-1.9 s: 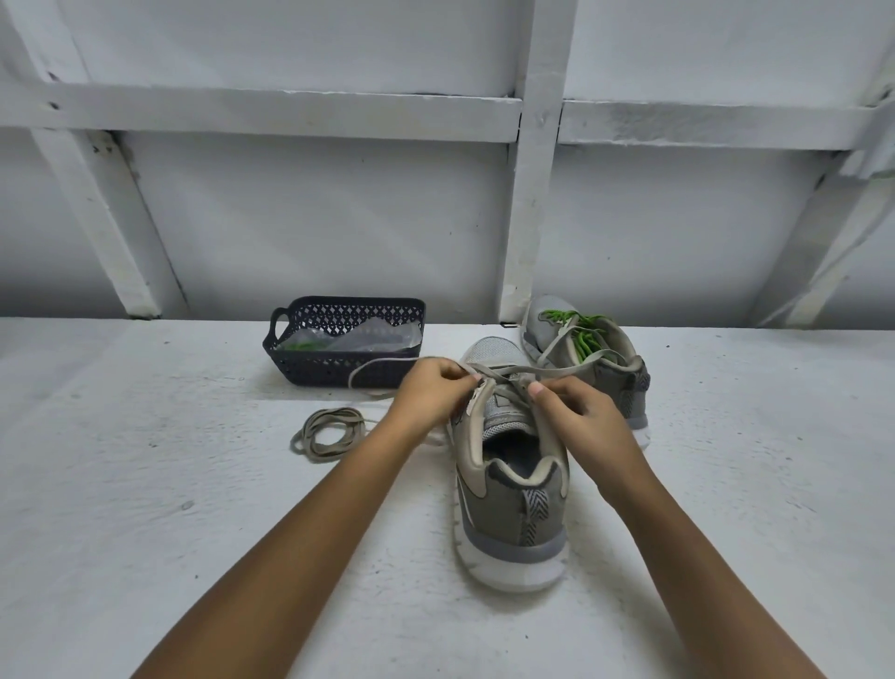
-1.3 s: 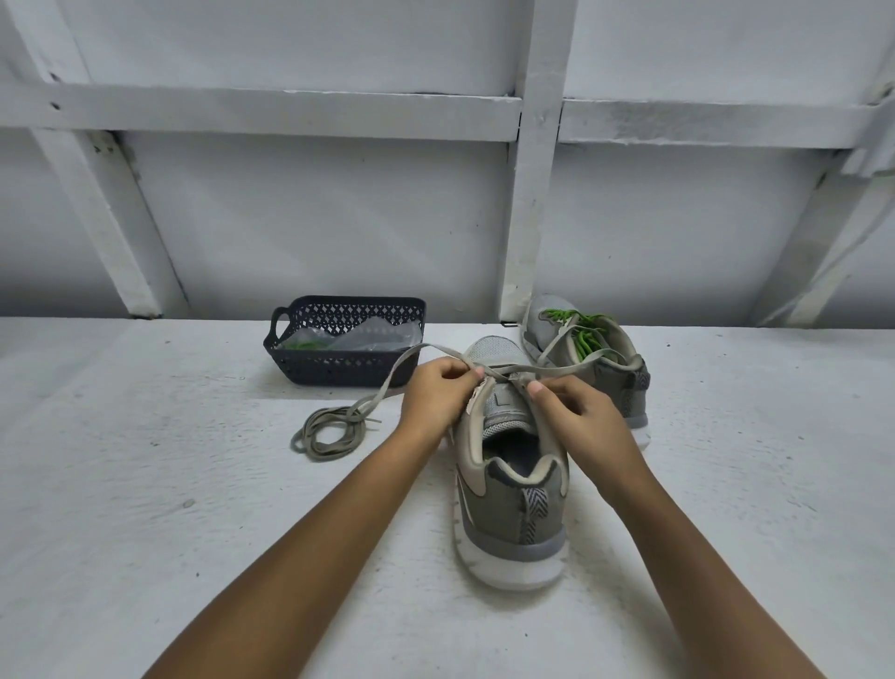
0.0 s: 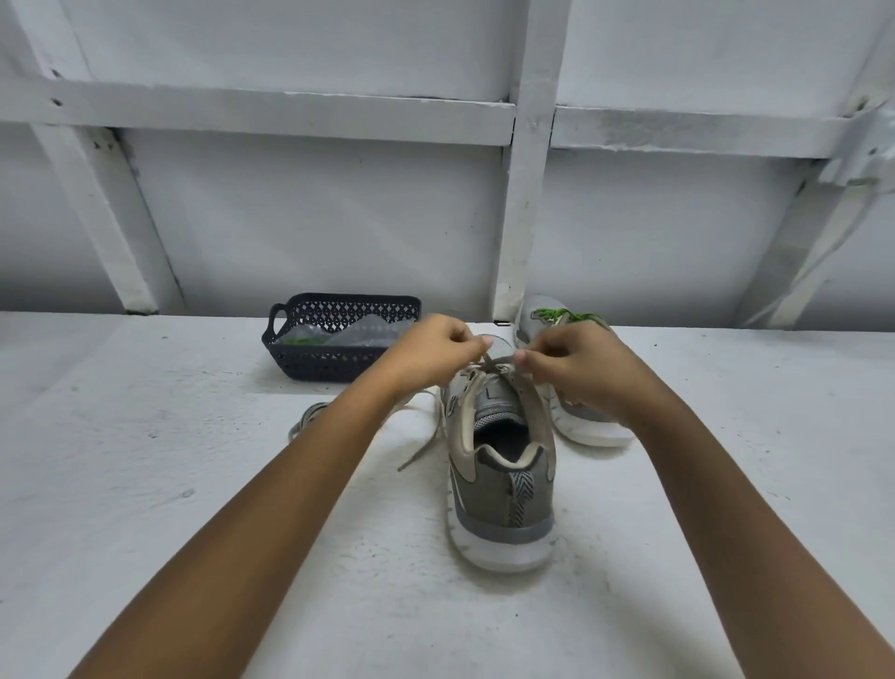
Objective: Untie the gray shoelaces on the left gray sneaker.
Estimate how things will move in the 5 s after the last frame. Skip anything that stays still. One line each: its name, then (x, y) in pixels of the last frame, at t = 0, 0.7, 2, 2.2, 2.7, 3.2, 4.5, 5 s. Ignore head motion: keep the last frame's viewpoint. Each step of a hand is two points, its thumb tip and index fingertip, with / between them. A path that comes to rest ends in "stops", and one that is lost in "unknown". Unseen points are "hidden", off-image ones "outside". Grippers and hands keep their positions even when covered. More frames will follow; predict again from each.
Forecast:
left hand: (491, 336)/(477, 361) (484, 426)/(470, 379) (480, 419)/(473, 379) stops
right hand: (507, 351)/(524, 375) (508, 359)/(496, 364) (508, 331)/(523, 353) (509, 361)/(514, 371) (506, 335)/(530, 357) (518, 323)/(534, 348) (503, 357)/(517, 372) (503, 340)/(510, 360)

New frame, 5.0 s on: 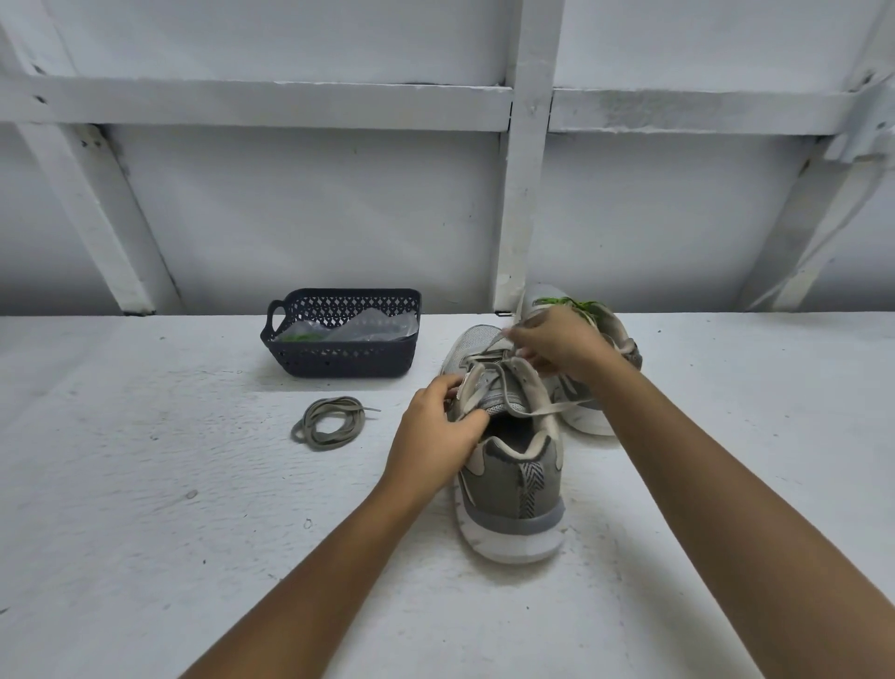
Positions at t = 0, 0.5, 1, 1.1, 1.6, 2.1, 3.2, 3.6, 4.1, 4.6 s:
left hand: (481, 407)/(475, 373) (480, 406)/(473, 372) (480, 406)/(471, 369) (479, 406)/(470, 369) (480, 406)/(470, 371) (473, 357)/(482, 355) (479, 329)/(486, 316) (468, 353)/(468, 358) (455, 325)/(462, 329) (458, 346)/(457, 345)
right hand: (505, 330)/(513, 351) (511, 321)/(521, 341) (532, 304)/(525, 328) (512, 331)/(518, 356) (541, 306)/(539, 333) (516, 359)/(516, 370) (514, 362)/(517, 379) (516, 363)/(519, 380) (514, 358)/(517, 374) (557, 405)/(554, 417)

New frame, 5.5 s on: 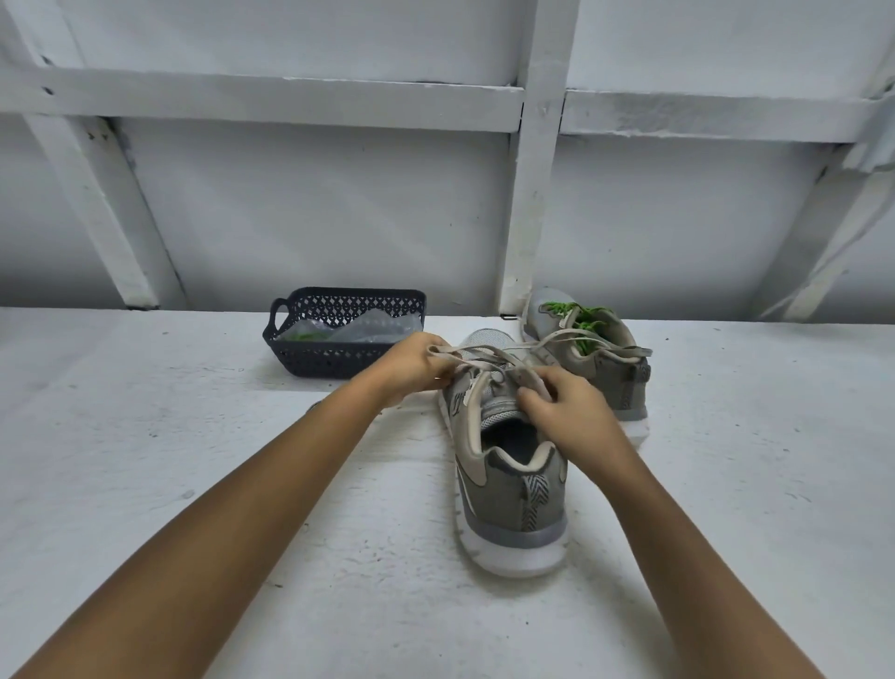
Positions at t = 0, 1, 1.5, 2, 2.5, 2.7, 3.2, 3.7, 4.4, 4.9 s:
left hand: (457, 363)/(460, 366) (468, 328)/(464, 334) (473, 354)/(475, 351) (405, 285)/(409, 273) (446, 326)/(452, 334) (439, 312)/(444, 310) (445, 322)/(442, 328) (446, 344)/(464, 331) (490, 332)/(492, 333) (497, 406)/(473, 357)
right hand: (519, 387)/(509, 380) (535, 388)/(537, 419) (533, 386)/(545, 420) (535, 387)/(544, 418) (533, 387)/(543, 418) (534, 388)/(544, 419) (535, 388)/(544, 419) (529, 332)/(525, 329) (507, 344)/(549, 375) (524, 350)/(521, 365)

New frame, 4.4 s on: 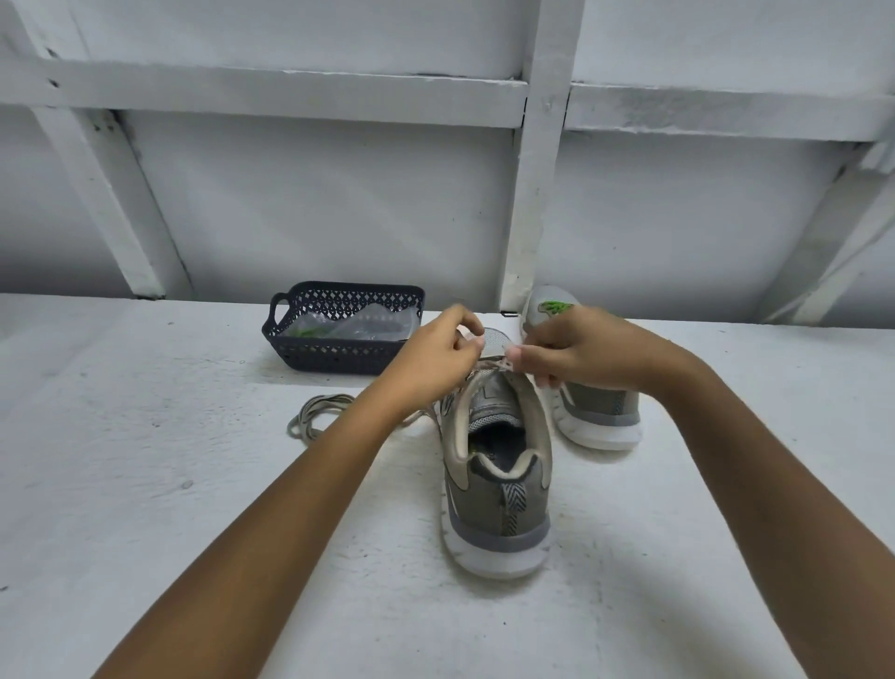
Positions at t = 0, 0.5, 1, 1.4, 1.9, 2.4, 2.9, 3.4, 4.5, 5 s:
left hand: (483, 334)/(485, 335) (488, 408)/(467, 358) (472, 408)/(463, 371) (469, 408)/(460, 371) (468, 408)/(462, 369) (468, 407)/(460, 364) stops
right hand: (496, 350)/(538, 382) (519, 352)/(516, 365) (513, 335)/(512, 330) (513, 344)/(513, 352) (519, 339)/(525, 348) (516, 344)/(522, 354) (507, 340)/(521, 357) (501, 318)/(509, 344) (509, 351)/(510, 360) (500, 335)/(514, 361)

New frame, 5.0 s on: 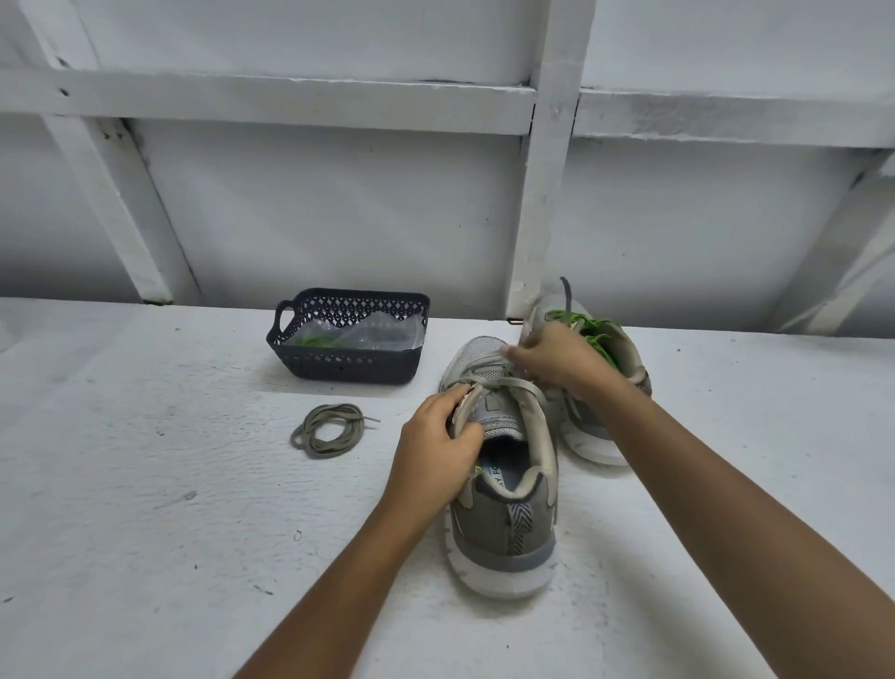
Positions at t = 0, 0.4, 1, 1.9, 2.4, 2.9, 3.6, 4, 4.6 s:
gray shoelace: (505, 372) (518, 363) (518, 362) (513, 361) (496, 362) (498, 370) (493, 370) (473, 370) (470, 369)
left hand: (470, 418)/(470, 375) (470, 421)/(472, 378) (471, 419)/(473, 377) (472, 414)/(470, 377) (464, 370)/(464, 361) (473, 363)/(470, 368) (456, 367)/(460, 368) (423, 306)/(424, 293) (424, 302)/(423, 298)
right hand: (505, 346)/(520, 372) (546, 299)/(534, 324) (548, 308)/(538, 330) (534, 325)/(546, 360) (508, 407)/(543, 388) (515, 404)/(537, 369) (511, 395)/(512, 391) (522, 401)/(525, 426) (522, 400)/(526, 424)

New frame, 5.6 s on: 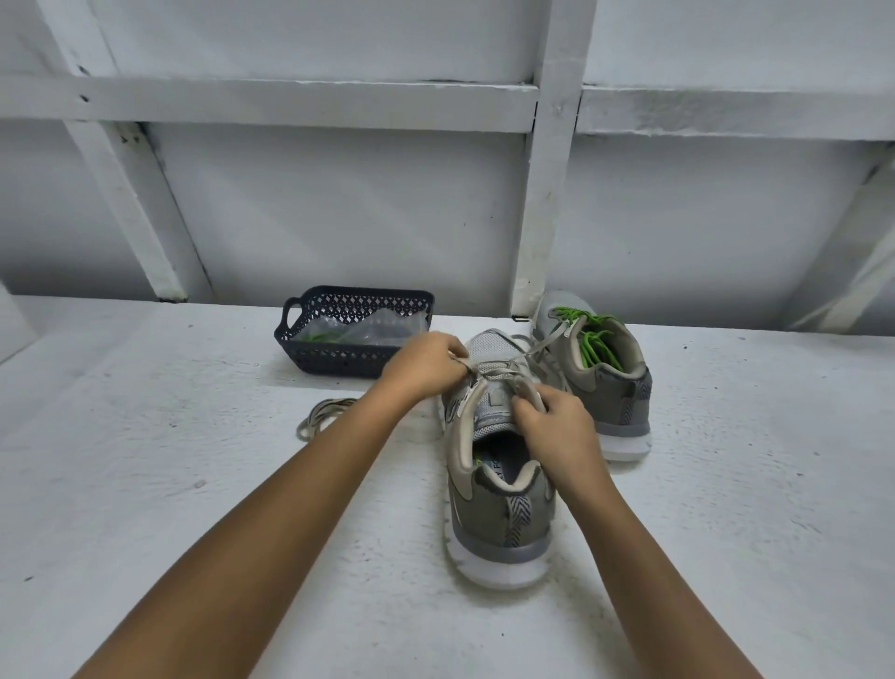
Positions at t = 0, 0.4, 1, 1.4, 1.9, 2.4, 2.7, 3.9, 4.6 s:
gray shoelace: (489, 367) (473, 362) (469, 357) (485, 360) (473, 360) (476, 350) (488, 354) (519, 348) (471, 263)
left hand: (469, 361)/(469, 357) (433, 311)/(435, 296) (432, 299)/(433, 297) (456, 355)/(462, 363) (434, 325)/(437, 285) (456, 367)/(455, 380) (464, 340)/(467, 355) (529, 285)/(542, 327) (471, 254)/(498, 279)
right hand: (517, 395)/(519, 419) (520, 394)/(525, 421) (518, 392)/(522, 419) (519, 394)/(524, 420) (517, 393)/(519, 420) (516, 395)/(516, 418) (518, 395)/(522, 423) (499, 279)/(487, 285) (481, 212)/(484, 241)

